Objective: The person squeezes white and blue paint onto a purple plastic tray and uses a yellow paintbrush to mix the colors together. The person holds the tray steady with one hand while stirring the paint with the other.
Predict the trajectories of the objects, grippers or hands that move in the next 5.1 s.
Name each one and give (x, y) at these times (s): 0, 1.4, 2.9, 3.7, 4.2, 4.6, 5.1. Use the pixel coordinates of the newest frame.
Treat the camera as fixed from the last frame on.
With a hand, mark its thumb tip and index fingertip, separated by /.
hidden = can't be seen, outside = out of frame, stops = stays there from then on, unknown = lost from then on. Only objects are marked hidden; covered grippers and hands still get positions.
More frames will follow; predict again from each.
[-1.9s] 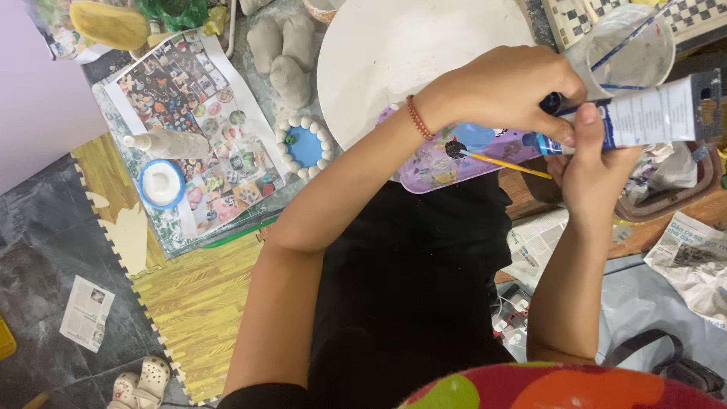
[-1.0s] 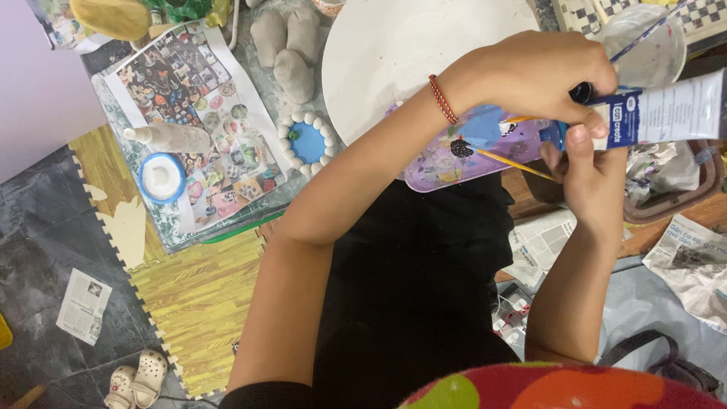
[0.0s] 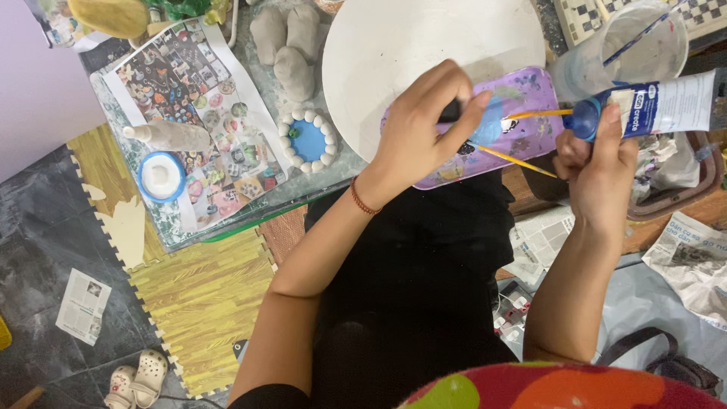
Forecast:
blue paint tube: (653, 108) (651, 115) (654, 115) (651, 88) (637, 83) (626, 83) (634, 83)
black tube cap: (450, 111) hidden (434, 73) stops
purple plastic tray: (483, 128) (490, 133) (503, 137) (508, 127) (504, 125) (497, 125) (496, 124)
left hand: (485, 100)/(461, 111) (477, 182)/(460, 92) (481, 199)/(483, 106) (495, 191)/(482, 93) (498, 191)/(485, 92) stops
right hand: (621, 104)/(588, 138) (598, 114)/(579, 152) (585, 119)/(588, 122) (585, 95)/(597, 116) (580, 100)/(591, 123) (574, 104)/(593, 138) (581, 95)/(595, 139)

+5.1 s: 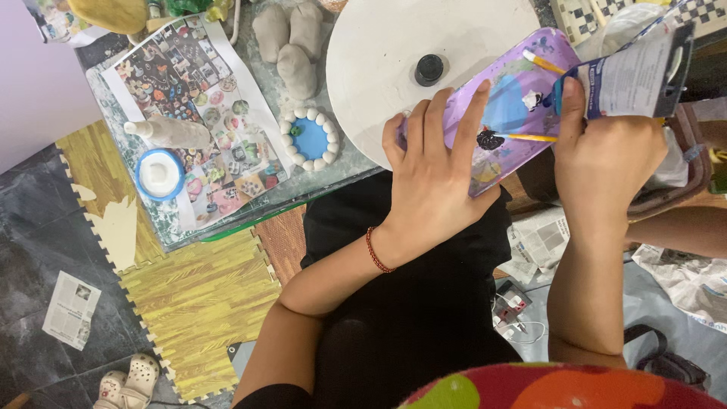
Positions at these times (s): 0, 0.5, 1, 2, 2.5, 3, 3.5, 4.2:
blue paint tube: (622, 82) (686, 104) (660, 132) (632, 179) (628, 179) (584, 108) (570, 39) outside
black tube cap: (428, 69) (428, 69) (428, 69) (523, 150) (520, 125) (484, 93) (446, 57) (445, 5)
purple plastic tray: (499, 109) (479, 121) (435, 146) stops
left hand: (498, 183)/(484, 88) (468, 184)/(463, 98) (443, 142)/(434, 73) (504, 173)/(525, 129) (519, 150)/(527, 101) (499, 132)/(507, 95) (470, 95)/(491, 19) (466, 35)/outside
right hand: (573, 93)/(586, 136) (672, 107)/(613, 134) (687, 128)/(646, 114) (596, 148)/(619, 132) (585, 140)/(607, 132) (565, 91)/(558, 82) (564, 79)/outside (648, 5)/outside

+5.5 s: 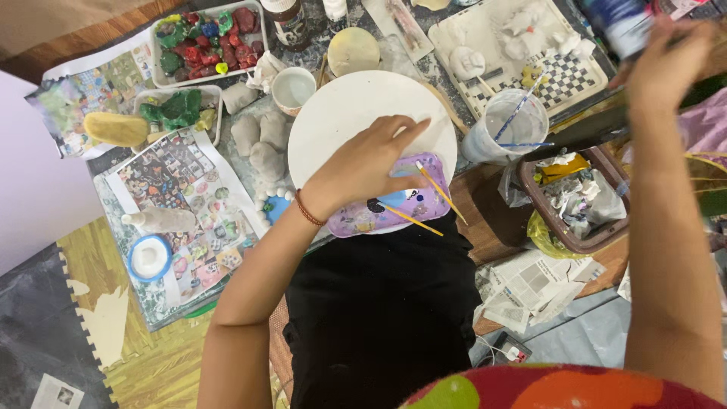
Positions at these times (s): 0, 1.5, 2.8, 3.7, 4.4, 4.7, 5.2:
blue paint tube: (622, 20) (562, 75) stops
purple plastic tray: (389, 197) (385, 196) (374, 200) (398, 190) (408, 181) stops
yellow paintbrush with dark tip: (410, 219) (410, 219) (377, 219) (468, 205) (468, 201) (467, 199) (455, 198)
yellow paintbrush with white tip: (442, 193) (438, 190) (345, 174) (366, 167) (377, 175) stops
left hand: (420, 180)/(425, 120) (403, 236)/(397, 150) (354, 177)/(352, 174) (369, 172)/(362, 173) (382, 181)/(372, 182) stops
right hand: (650, 24)/(657, 24) (467, 207)/(464, 198) (403, 218)/(418, 215) (499, 213)/(499, 207) (488, 211)/(491, 208) (488, 209)/(489, 204) (474, 209)/(475, 205)

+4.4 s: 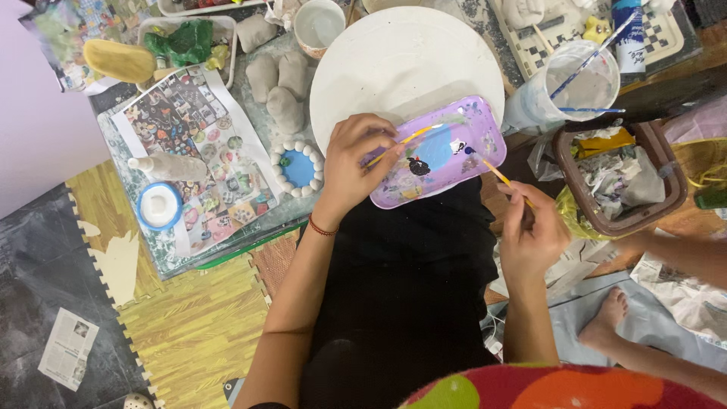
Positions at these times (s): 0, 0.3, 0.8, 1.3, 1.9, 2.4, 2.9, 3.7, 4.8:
yellow paintbrush with dark tip: (504, 180) (503, 178) (489, 175) (485, 175) (487, 177) (489, 173) (486, 173) (498, 176) (493, 172)
right hand: (516, 191)/(519, 187) (516, 189)/(517, 184) (500, 188)/(502, 183) (500, 188)/(499, 184) (502, 188)/(500, 183) (505, 185)/(504, 179) stops

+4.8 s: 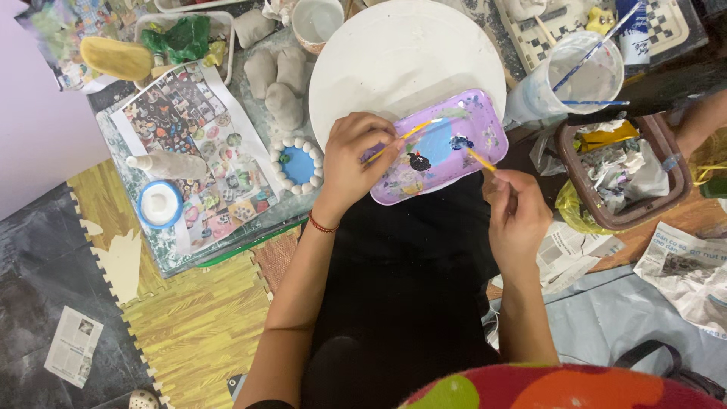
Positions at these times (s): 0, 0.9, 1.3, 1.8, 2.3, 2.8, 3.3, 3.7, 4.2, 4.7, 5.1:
yellow paintbrush with dark tip: (492, 168) (497, 173) (498, 176) (515, 163) (517, 165) (501, 166) (499, 171) (501, 166) (498, 170) (490, 175) (472, 184)
right hand: (505, 181)/(506, 178) (508, 184)/(512, 181) (509, 181)/(512, 176) (527, 176)/(531, 173) (530, 167)/(534, 168) (509, 169)/(516, 168) (504, 172)/(512, 172) (509, 169)/(515, 170) (504, 175)/(514, 172) (491, 181)/(502, 177) (487, 191)/(499, 186)

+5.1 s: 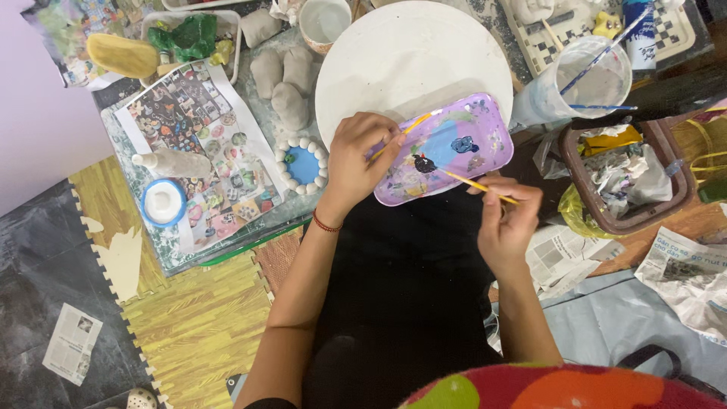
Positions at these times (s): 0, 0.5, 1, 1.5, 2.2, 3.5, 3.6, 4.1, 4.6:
yellow paintbrush with dark tip: (477, 185) (473, 185) (480, 181) (475, 178) (467, 186) (500, 178) (494, 179) stops
right hand: (491, 192)/(504, 187) (482, 189)/(495, 188) (488, 185)/(499, 185) (482, 184)/(492, 183) (478, 191)/(489, 190) (502, 184)/(511, 179) stops

